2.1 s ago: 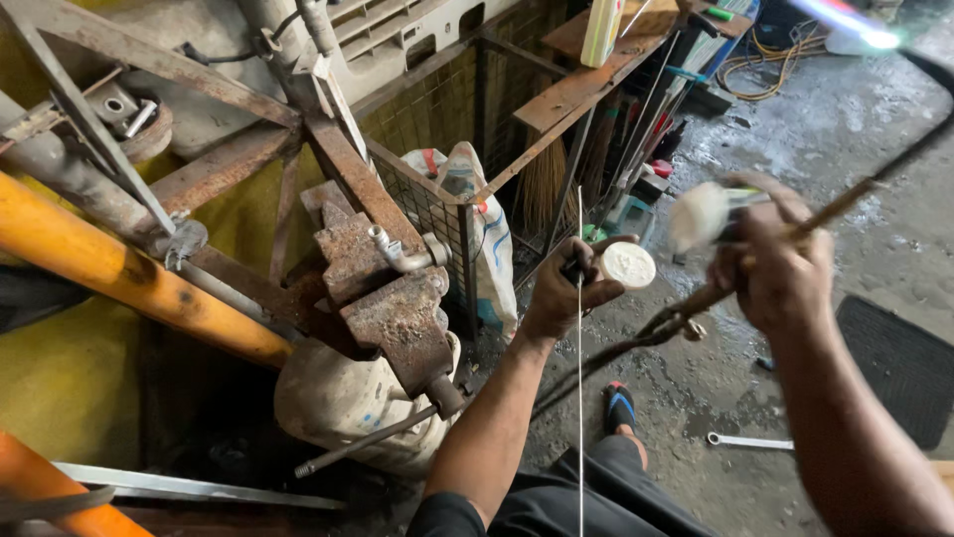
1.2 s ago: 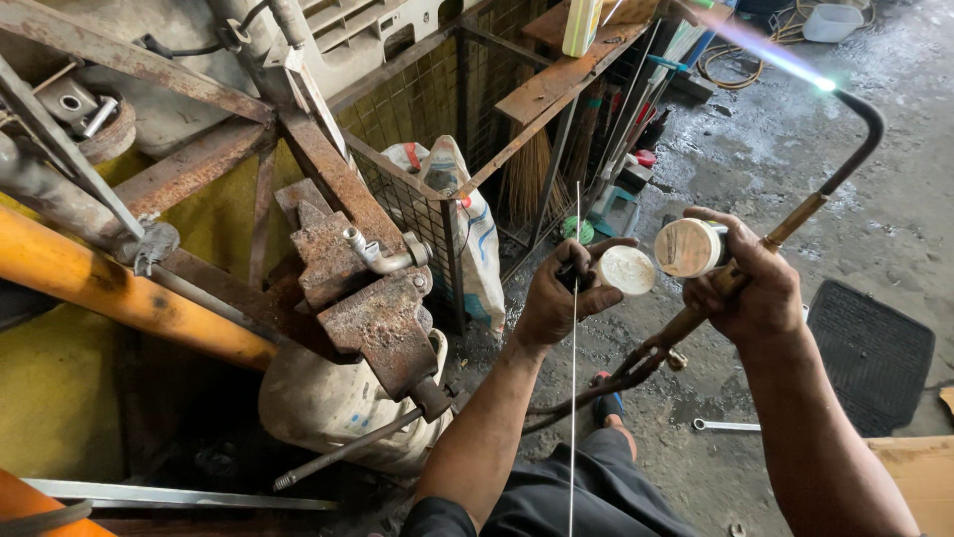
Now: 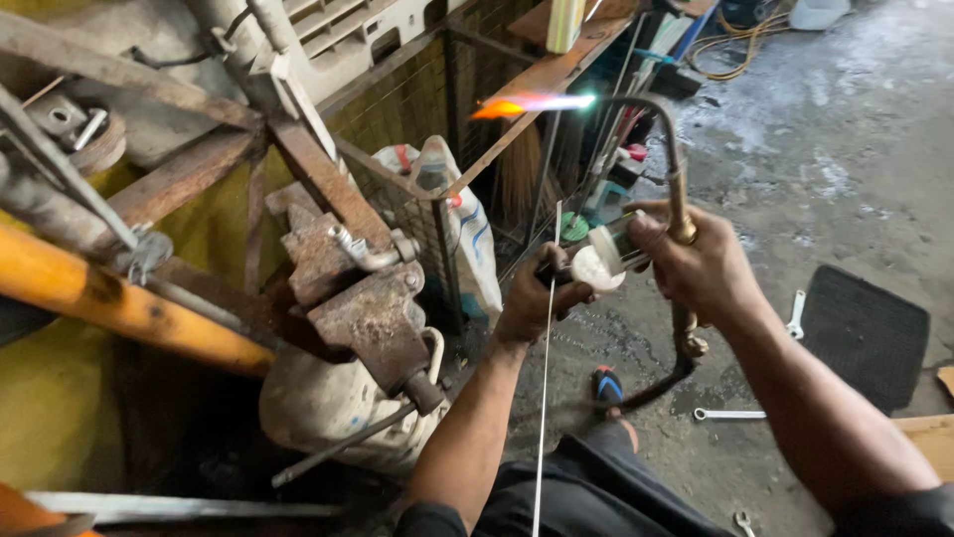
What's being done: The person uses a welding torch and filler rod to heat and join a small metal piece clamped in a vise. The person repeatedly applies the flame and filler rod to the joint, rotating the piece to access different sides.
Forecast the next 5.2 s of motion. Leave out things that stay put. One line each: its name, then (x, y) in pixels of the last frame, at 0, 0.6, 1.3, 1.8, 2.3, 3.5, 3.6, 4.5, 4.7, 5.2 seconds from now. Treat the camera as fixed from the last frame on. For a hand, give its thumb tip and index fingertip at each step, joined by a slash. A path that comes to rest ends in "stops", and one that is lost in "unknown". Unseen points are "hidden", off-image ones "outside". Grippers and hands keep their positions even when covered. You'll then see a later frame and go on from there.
gas welding torch: (681, 221) (729, 211) (710, 205) (733, 195) (712, 213) (643, 281) (637, 290) (586, 292) stops
thin filler rod: (546, 365) (554, 362) (559, 353) (556, 352) (543, 355) (533, 343) (532, 341) (504, 349) stops
small flux jar: (617, 246) (651, 227) (640, 227) (655, 218) (638, 229) (598, 276) (598, 280) (560, 287) (559, 287) (568, 289)
round white jar lid: (596, 268) (601, 264) (607, 260) (606, 251) (590, 255) (581, 253) (582, 255) (554, 260) (552, 261) (557, 268)
small black lighter: (547, 273) (547, 271) (554, 267) (551, 259) (535, 265) (517, 272) (516, 271) (488, 272) (488, 274) (499, 274)
left hand: (591, 285)/(565, 272) (589, 287)/(560, 268) (606, 281)/(572, 261) (593, 276)/(562, 256) (581, 280)/(549, 263) (565, 284)/(532, 266) (567, 285)/(533, 265) (540, 288)/(505, 274) (541, 289)/(506, 277) (554, 294)/(519, 272)
right hand: (646, 221)/(637, 218) (679, 204)/(665, 195) (663, 205)/(653, 197) (689, 189)/(671, 186) (670, 203)/(647, 196) (615, 279)/(600, 256) (607, 288)/(596, 263) (551, 303)/(558, 270) (552, 300)/(558, 268) (564, 301)/(553, 271)

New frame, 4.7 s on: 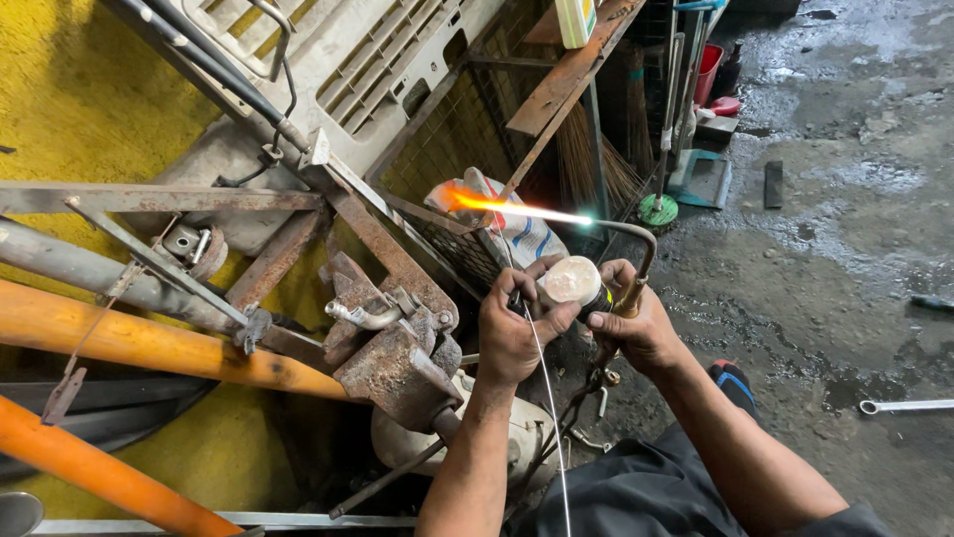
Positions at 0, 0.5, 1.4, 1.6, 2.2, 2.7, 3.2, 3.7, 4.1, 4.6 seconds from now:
gas welding torch: (630, 300) (634, 305) (661, 297) (662, 293) (646, 254) (665, 278) (646, 272) (537, 320) (520, 324) (509, 320)
thin filler rod: (544, 376) (548, 377) (568, 372) (570, 374) (350, 528) (399, 408) outside outside outside (239, 511)
small flux jar: (592, 303) (594, 306) (620, 309) (615, 308) (264, 388) (342, 360) stops
round white jar lid: (569, 280) (574, 288) (596, 299) (592, 302) (223, 389) (331, 351) stops
small black lighter: (516, 301) (526, 300) (547, 308) (545, 308) (190, 412) (321, 354) (254, 426) (295, 488) (280, 480) (284, 453)
left hand: (573, 308)/(536, 301) (586, 312)/(547, 294) (606, 333)/(567, 303) (611, 334)/(568, 300) (273, 388)/(216, 381) (370, 330)/(328, 336) (192, 384)/(217, 365) (232, 469)/(260, 435) (299, 446)/(292, 446) (311, 415)/(297, 418)
right hand: (591, 316)/(601, 278) (600, 317)/(593, 283) (643, 290)/(586, 276) (633, 302)/(590, 265) (610, 263)/(605, 246) (627, 295)/(628, 272) (629, 299)/(623, 268) (540, 329)/(525, 319) (519, 336)/(506, 316) (507, 332)/(496, 313)

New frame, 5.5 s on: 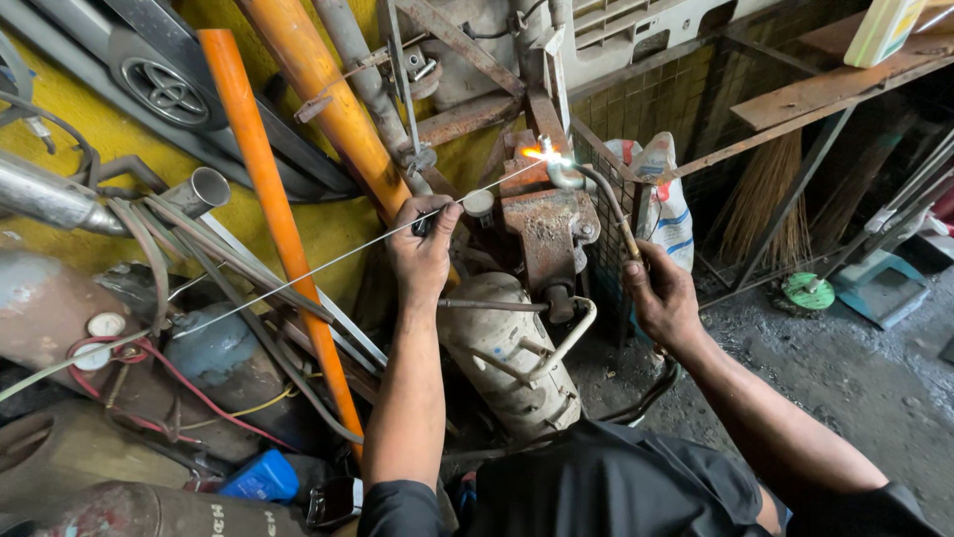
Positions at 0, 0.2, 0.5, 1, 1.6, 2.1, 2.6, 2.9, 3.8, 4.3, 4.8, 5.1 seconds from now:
gas welding torch: (632, 251) (635, 251) (634, 257) (636, 260) (648, 257) (647, 268) (637, 270) stops
thin filler rod: (358, 248) (358, 248) (360, 252) (356, 253) (331, 274) (320, 270) (333, 274) (340, 263) (351, 256) stops
small black lighter: (422, 225) (424, 224) (424, 230) (406, 235) (397, 249) (387, 246) (398, 253) (404, 246) (413, 241) (422, 241) (413, 244) (411, 244)
left hand: (459, 193)/(450, 191) (461, 195)/(452, 193) (460, 204)/(454, 200) (439, 206)/(432, 204) (419, 207)/(419, 212) (410, 211)/(408, 216) (431, 235)/(422, 234) (437, 229)/(428, 229) (449, 227)/(440, 227) (456, 227)/(447, 226) (448, 230)/(438, 231) (446, 231)/(436, 231)
right hand: (613, 249)/(615, 228) (617, 251)/(617, 231) (617, 258)/(618, 241) (619, 263)/(621, 245) (637, 269)/(640, 253) (638, 283)/(638, 268) (630, 284)/(629, 267) (632, 286)/(633, 266) (633, 288)/(635, 271) (632, 292)/(633, 274) stops

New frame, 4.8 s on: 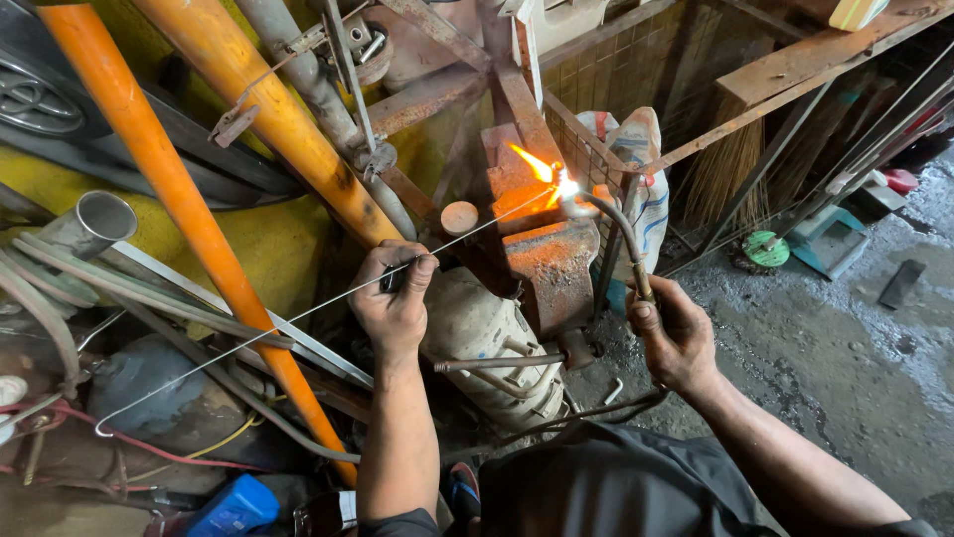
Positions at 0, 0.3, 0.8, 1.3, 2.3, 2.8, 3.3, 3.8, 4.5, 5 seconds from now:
thin filler rod: (324, 304) (324, 305) (328, 304) (326, 304) (322, 314) (320, 317) (322, 318) (320, 319) (280, 331) (285, 324)
small black lighter: (392, 279) (390, 280) (401, 278) (403, 277) (404, 281) (404, 282) (409, 280) (406, 281) (366, 286) (372, 280)
left hand: (433, 259)/(419, 259) (430, 261)/(418, 260) (443, 258)/(430, 256) (443, 256)/(432, 255) (446, 258)/(435, 257) (447, 260)/(432, 259) (451, 258)/(437, 256) (446, 259)/(433, 258) (385, 250)/(384, 255) (393, 245)/(392, 248)

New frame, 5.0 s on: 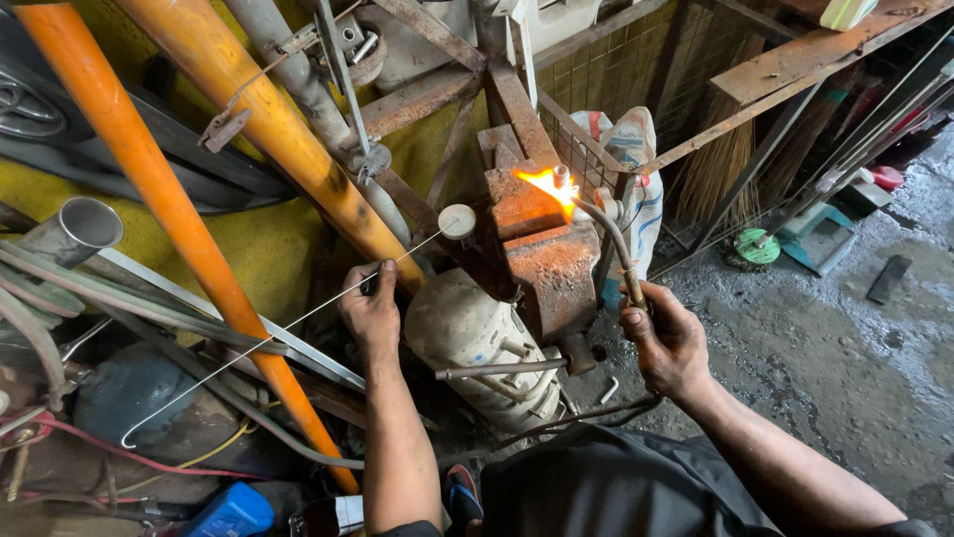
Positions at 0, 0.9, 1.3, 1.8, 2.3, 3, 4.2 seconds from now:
gas welding torch: (634, 289) (640, 309) (638, 311) (641, 310) (634, 311) stops
thin filler rod: (280, 331) (319, 355) (330, 343) stops
small black lighter: (368, 285) (407, 308) (410, 302) (395, 310) (401, 308) (410, 300) (410, 303)
left hand: (389, 249)/(388, 252) (444, 281)/(429, 280) (452, 277)/(436, 275) (435, 284)/(420, 282) (446, 282)/(429, 280) (456, 274)/(436, 273) (455, 276)/(437, 275)
right hand: (625, 315)/(623, 289) (632, 334)/(637, 308) (630, 336)/(635, 310) (632, 334)/(637, 307) (626, 336)/(630, 307) stops

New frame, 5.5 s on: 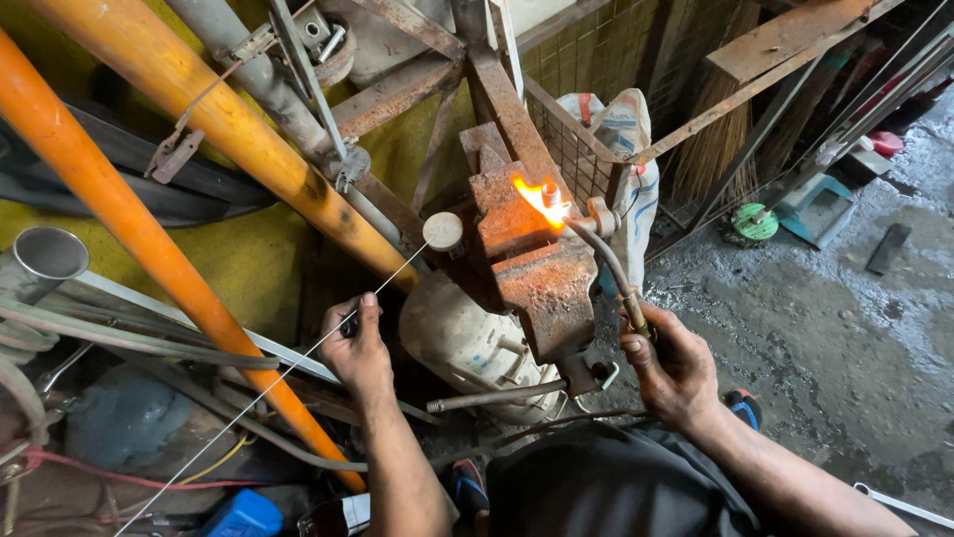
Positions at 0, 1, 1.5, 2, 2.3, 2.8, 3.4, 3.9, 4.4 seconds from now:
gas welding torch: (635, 315) (689, 337) (700, 339) (717, 334) (708, 335) stops
thin filler rod: (276, 382) (328, 273) (320, 239) (326, 232) stops
small black lighter: (349, 324) (384, 269) (406, 235) (416, 226) (412, 225) (427, 223) (430, 224) (423, 225) (432, 223)
left hand: (368, 296)/(366, 301) (409, 251)/(411, 255) (437, 220)/(438, 222) (450, 209)/(448, 213) (445, 209)/(443, 211) (462, 208)/(459, 213) (466, 207)/(463, 212) (460, 208)/(457, 213) (470, 206)/(466, 212)
right hand: (625, 340)/(627, 311) (675, 371)/(689, 327) (683, 370)/(705, 324) (700, 370)/(723, 325) (691, 367)/(716, 322) (689, 367)/(714, 321) stops

